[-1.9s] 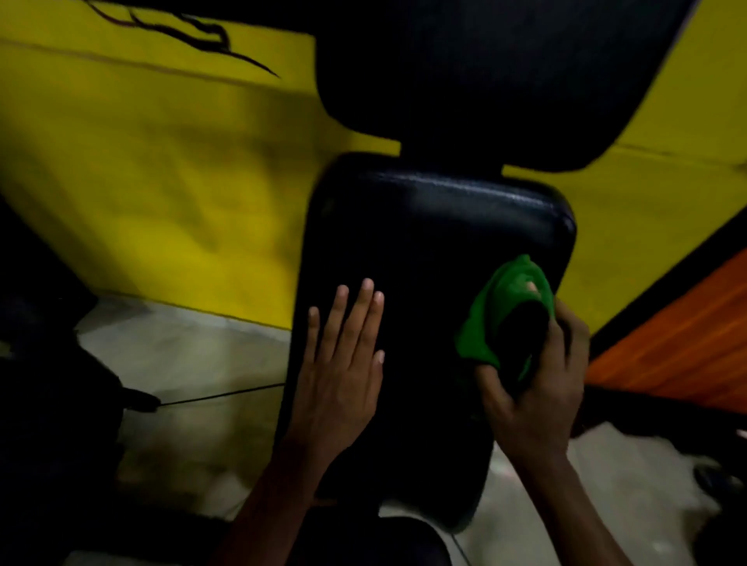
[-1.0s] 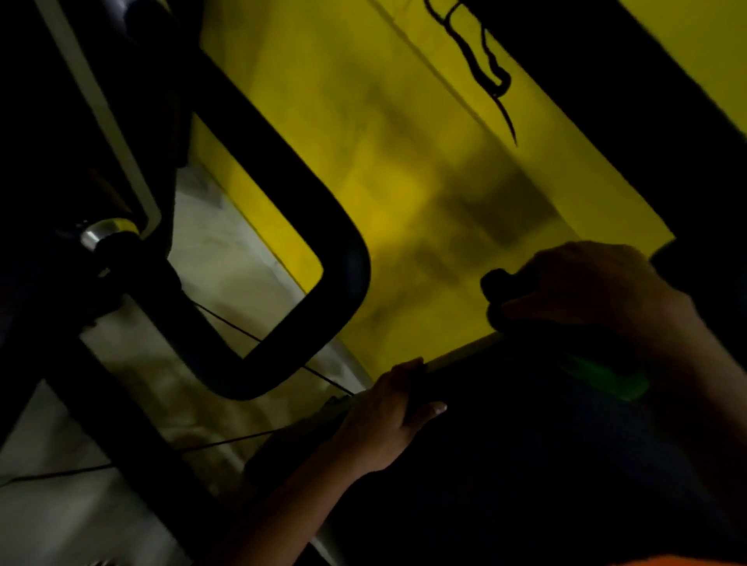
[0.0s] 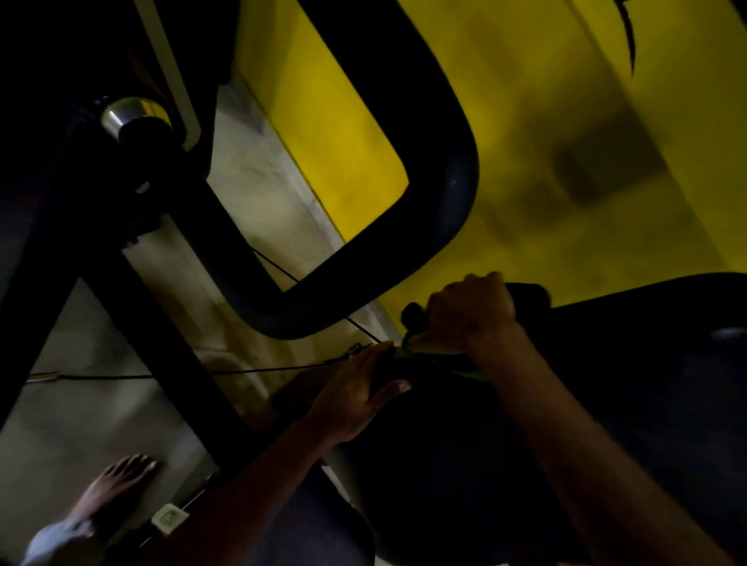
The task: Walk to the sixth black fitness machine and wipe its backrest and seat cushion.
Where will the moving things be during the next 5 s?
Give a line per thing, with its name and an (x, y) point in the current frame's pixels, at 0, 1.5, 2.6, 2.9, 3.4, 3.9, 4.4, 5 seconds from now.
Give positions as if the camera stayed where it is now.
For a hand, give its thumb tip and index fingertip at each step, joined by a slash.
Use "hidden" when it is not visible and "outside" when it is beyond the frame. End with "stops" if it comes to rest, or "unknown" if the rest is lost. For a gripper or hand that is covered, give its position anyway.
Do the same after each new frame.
green and black towel: (441, 348) (332, 370) (279, 381) (276, 385) (440, 485) outside hidden hidden
left hand: (411, 379)/(398, 342) (291, 463)/(280, 421) (278, 466)/(273, 428) (268, 467)/(268, 429) (331, 458)/(332, 396) outside/(744, 476) outside unknown
right hand: (404, 336)/(438, 317) (304, 389)/(333, 351) (267, 398)/(290, 366) (276, 390)/(281, 360) (427, 460)/(450, 396) outside unknown

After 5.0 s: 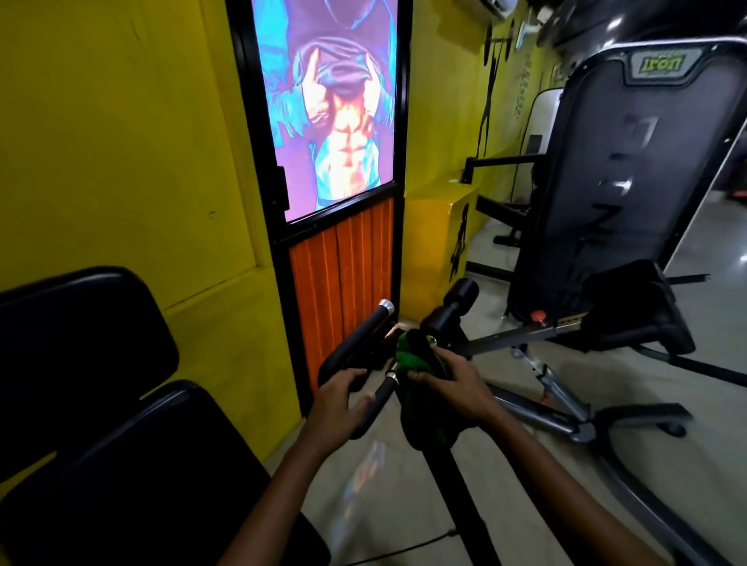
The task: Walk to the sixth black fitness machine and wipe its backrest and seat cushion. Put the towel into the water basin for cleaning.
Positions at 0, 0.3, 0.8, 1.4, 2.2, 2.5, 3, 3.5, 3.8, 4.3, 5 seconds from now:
green and black towel: (423, 391) (428, 392) (493, 377) (672, 353) outside outside outside outside outside outside outside
left hand: (369, 391)/(365, 367) (376, 388)/(370, 364) (438, 371)/(435, 350) (601, 333)/(596, 316) outside outside outside outside outside outside outside
right hand: (409, 375)/(411, 348) (416, 375)/(418, 350) (480, 360)/(482, 340) (661, 338)/(664, 326) outside outside outside outside outside outside outside

